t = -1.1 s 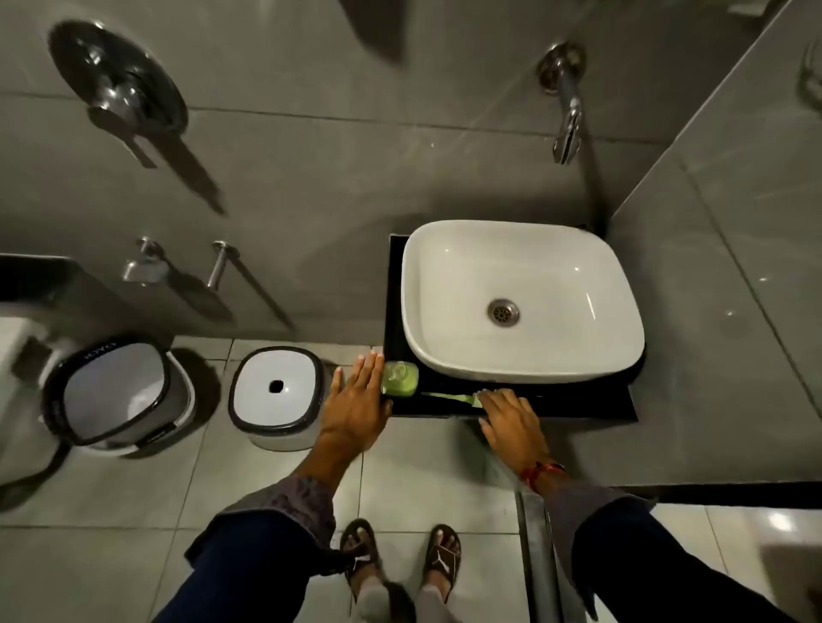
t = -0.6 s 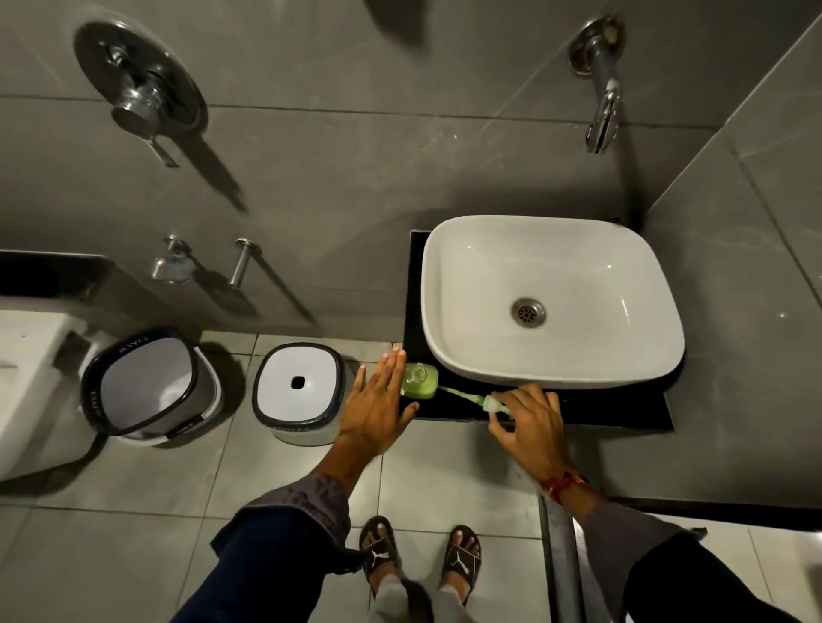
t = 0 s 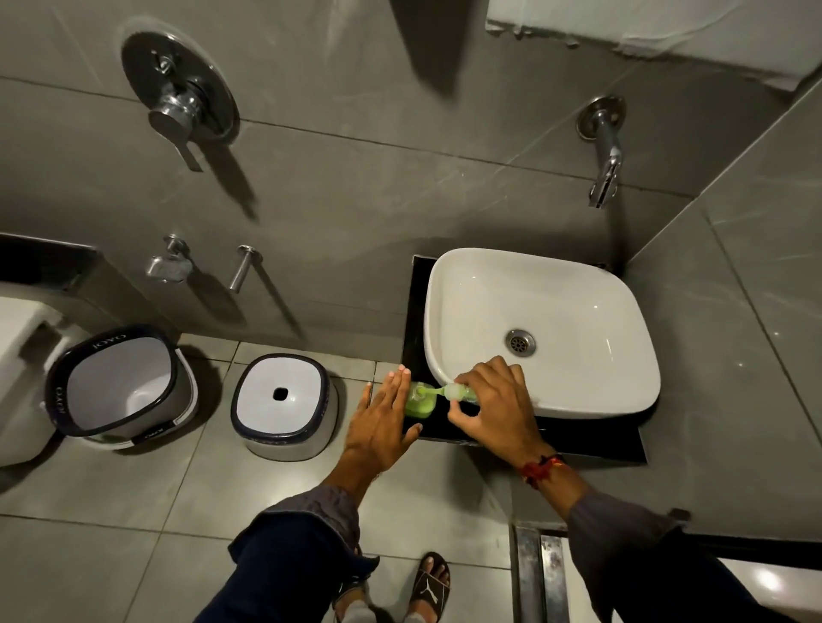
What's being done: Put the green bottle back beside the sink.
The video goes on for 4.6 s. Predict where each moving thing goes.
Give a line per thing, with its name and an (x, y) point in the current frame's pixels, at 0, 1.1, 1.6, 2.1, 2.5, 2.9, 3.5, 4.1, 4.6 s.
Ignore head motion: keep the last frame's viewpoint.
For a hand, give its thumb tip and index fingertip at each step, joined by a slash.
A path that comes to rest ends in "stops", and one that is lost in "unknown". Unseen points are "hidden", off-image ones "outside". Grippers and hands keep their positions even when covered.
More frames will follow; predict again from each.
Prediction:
pale green pump cap with tube: (455, 392) hidden (419, 390) stops
right hand: (457, 400)/(464, 388) (407, 383)/(427, 379) (413, 394)/(430, 378) (408, 387)/(432, 384) (411, 390)/(430, 386) (412, 400)/(422, 367) (413, 393)/(434, 384) (410, 425)/(422, 407) (424, 414)/(427, 382)

